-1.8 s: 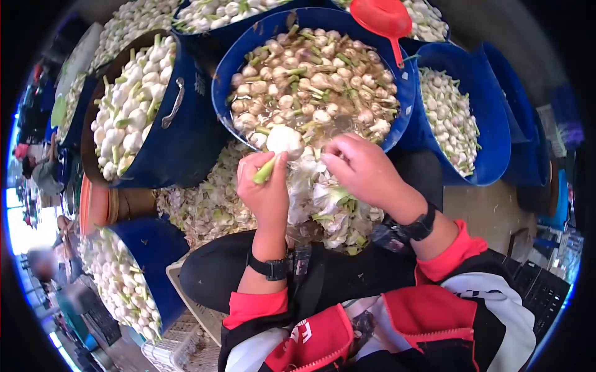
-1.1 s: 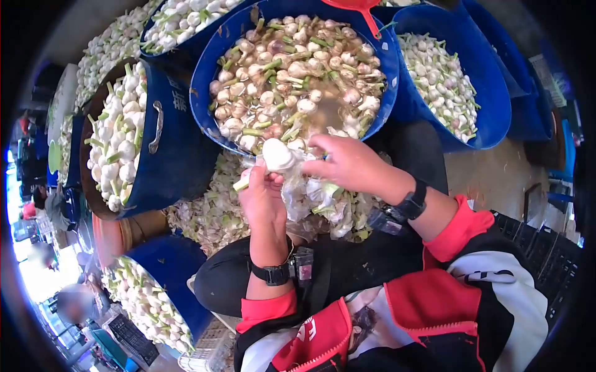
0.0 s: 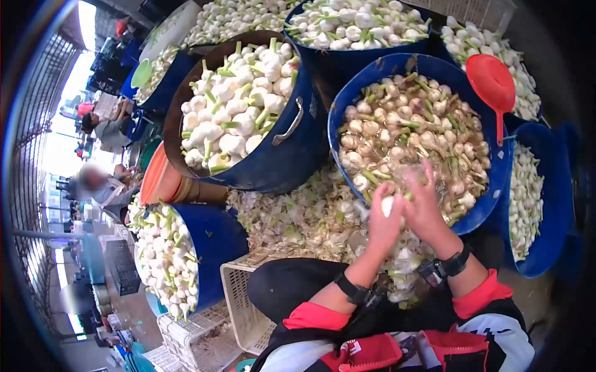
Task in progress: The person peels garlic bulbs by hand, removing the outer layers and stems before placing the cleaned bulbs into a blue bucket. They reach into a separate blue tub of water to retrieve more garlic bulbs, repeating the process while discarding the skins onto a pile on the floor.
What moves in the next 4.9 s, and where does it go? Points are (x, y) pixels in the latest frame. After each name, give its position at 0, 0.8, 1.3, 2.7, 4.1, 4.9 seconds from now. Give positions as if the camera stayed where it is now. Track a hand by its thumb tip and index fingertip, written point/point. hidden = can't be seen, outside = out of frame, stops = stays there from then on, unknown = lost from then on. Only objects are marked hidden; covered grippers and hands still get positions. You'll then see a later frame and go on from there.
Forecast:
garlic bulb with green stem: (390, 205) (403, 227) (410, 245) hidden hidden hidden
garlic bulb with green stem: hidden hidden hidden hidden (425, 244) (401, 247)
left hand: (397, 197)/(383, 183) (409, 234)/(401, 200) (407, 246)/(423, 231) (264, 212)/(282, 180) (421, 253)/(425, 235) (388, 220)/(388, 228)
right hand: (406, 195)/(413, 164) (415, 228)/(419, 234) (420, 230)/(415, 236) (431, 185)/(427, 182) (426, 226)/(421, 227) (414, 250)/(412, 234)

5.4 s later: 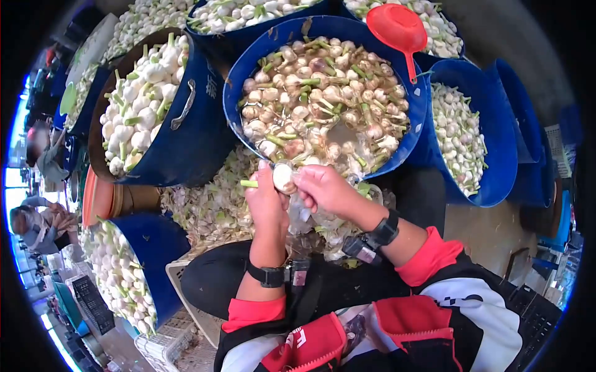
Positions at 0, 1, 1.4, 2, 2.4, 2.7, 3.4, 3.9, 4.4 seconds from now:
garlic bulb with green stem: hidden (338, 144) (294, 173) (314, 182) (294, 169) (303, 169) (294, 174) (283, 175) (513, 98)
left hand: (263, 162)/(277, 174) (280, 155)/(281, 154) (286, 160)/(292, 159) (319, 189)/(319, 163) (288, 170)/(286, 160) (284, 166)/(280, 156) (276, 162)/(278, 176) (261, 163)/(270, 175) (280, 155)/(282, 153)
right hand: (296, 185)/(299, 191) (345, 151)/(341, 142) (303, 183)/(308, 182) (323, 171)/(321, 176) (322, 183)/(315, 183) (320, 180)/(314, 164) (318, 189)/(311, 173) (316, 198)/(312, 181) (346, 141)/(339, 125)

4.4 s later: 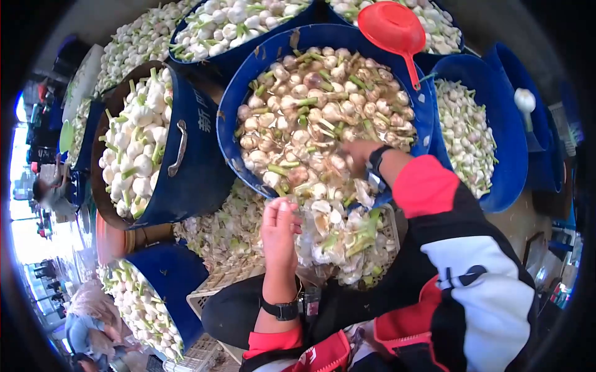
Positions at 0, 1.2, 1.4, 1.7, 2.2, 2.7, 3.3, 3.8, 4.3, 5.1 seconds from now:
white garlic bulb: hidden (295, 226) (304, 228) (316, 235) (307, 226) (313, 231) (314, 233) (516, 137) hidden hidden
left hand: (282, 204)/(285, 200) (289, 232)/(288, 207) (298, 231)/(298, 203) (303, 240)/(308, 208) (317, 232)/(302, 209) (320, 239)/(308, 218) (310, 244)/(308, 217) (291, 221)/(263, 197) (305, 200)/(292, 190) (305, 206)/(308, 194)
right hand: (351, 164)/(342, 147) (344, 237)/(341, 229) (329, 237)/(326, 227) (340, 217)/(343, 213) (332, 228)/(326, 214) (338, 228)/(336, 221) (339, 226)/(334, 216) (397, 109)/(364, 105) (348, 159)/(351, 144) (321, 204)/(321, 213)

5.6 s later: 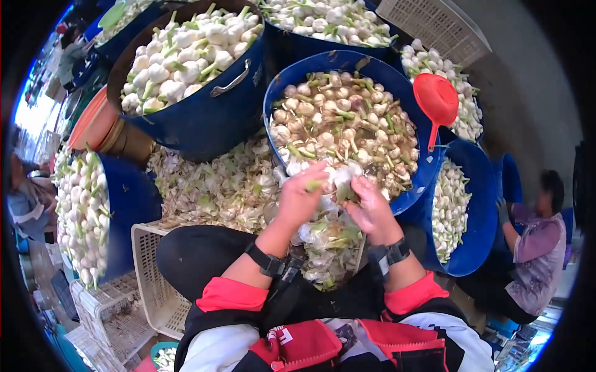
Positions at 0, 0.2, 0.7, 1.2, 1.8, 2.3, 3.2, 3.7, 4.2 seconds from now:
garlic bulb with green stem: (331, 180) (301, 163) (295, 179) (464, 180) hidden hidden hidden hidden hidden
white garlic bulb: hidden hidden hidden hidden (334, 162) (333, 183) (299, 167) (274, 135) hidden
left hand: (326, 188)/(329, 172) (284, 159)/(298, 159) (277, 159)/(287, 165) (271, 152)/(289, 156) (314, 153)/(322, 162) (325, 171)/(335, 165) (296, 165)/(311, 161) (251, 133)/(274, 130) (293, 135)/(298, 138)
right hand: (354, 181)/(345, 175) (401, 189)/(387, 177) (334, 181)/(328, 198) (410, 131)/(386, 123) (344, 180)/(336, 180) (344, 189)/(331, 201) (424, 199)/(416, 188) (347, 218)/(350, 216) (360, 153)/(353, 160)

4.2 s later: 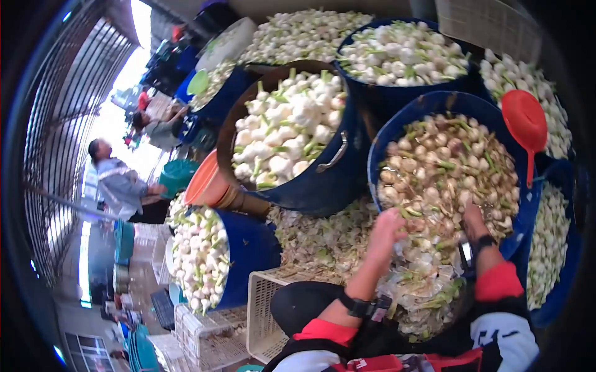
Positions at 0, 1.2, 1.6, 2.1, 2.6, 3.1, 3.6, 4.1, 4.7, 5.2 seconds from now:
garlic bulb with green stem: hidden (436, 264) (419, 243) (404, 244) hidden hidden hidden hidden hidden hidden
garlic bulb with green stem: hidden hidden hidden hidden hidden hidden (412, 227) (417, 247) (425, 253) (437, 259)
left hand: (391, 212)/(398, 210) (422, 266)/(441, 256) (411, 242)/(409, 233) (393, 230)/(397, 235) (292, 220)/(312, 200) (413, 227)/(412, 221) (411, 220)/(416, 222) (414, 232)/(422, 236) (422, 246)/(430, 241) (428, 268)/(433, 262)
right hand: (464, 202)/(458, 210) (441, 256)/(437, 256) (425, 293)/(426, 282) (417, 314)/(420, 306) (467, 213)/(470, 211) (462, 209)/(465, 202) (425, 235)/(421, 240) (427, 252)/(426, 261) (437, 257)/(431, 266) (448, 257)/(441, 258)

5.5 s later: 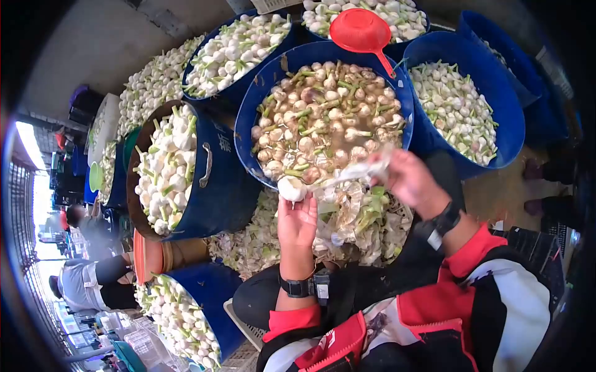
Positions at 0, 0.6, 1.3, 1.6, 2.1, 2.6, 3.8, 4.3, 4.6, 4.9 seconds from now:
garlic bulb with green stem: (292, 188) (134, 197) hidden hidden hidden hidden hidden hidden hidden hidden
garlic bulb with green stem: hidden hidden (288, 174) (281, 187) (280, 198) (252, 192) (279, 177) hidden hidden hidden
unpeeled garlic bulb: hidden hidden hidden hidden hidden hidden hidden hidden (274, 177) (278, 190)
left hand: (280, 195)/(291, 188) (131, 217)/(132, 219) (283, 157)/(291, 160) (278, 174)/(285, 172) (278, 194)/(277, 185) (241, 195)/(251, 190) (242, 183)/(259, 184) (258, 180)/(261, 179) (263, 167)/(280, 174) (268, 176)/(280, 188)
right hand: (385, 159)/(371, 162) (352, 133)/(356, 135) (296, 172)/(304, 174) (287, 186)/(294, 189) (284, 187)/(283, 189) (301, 180)/(294, 185) (288, 144)/(268, 167) (316, 142)/(321, 145) (275, 169)/(280, 173) (281, 191)/(287, 191)

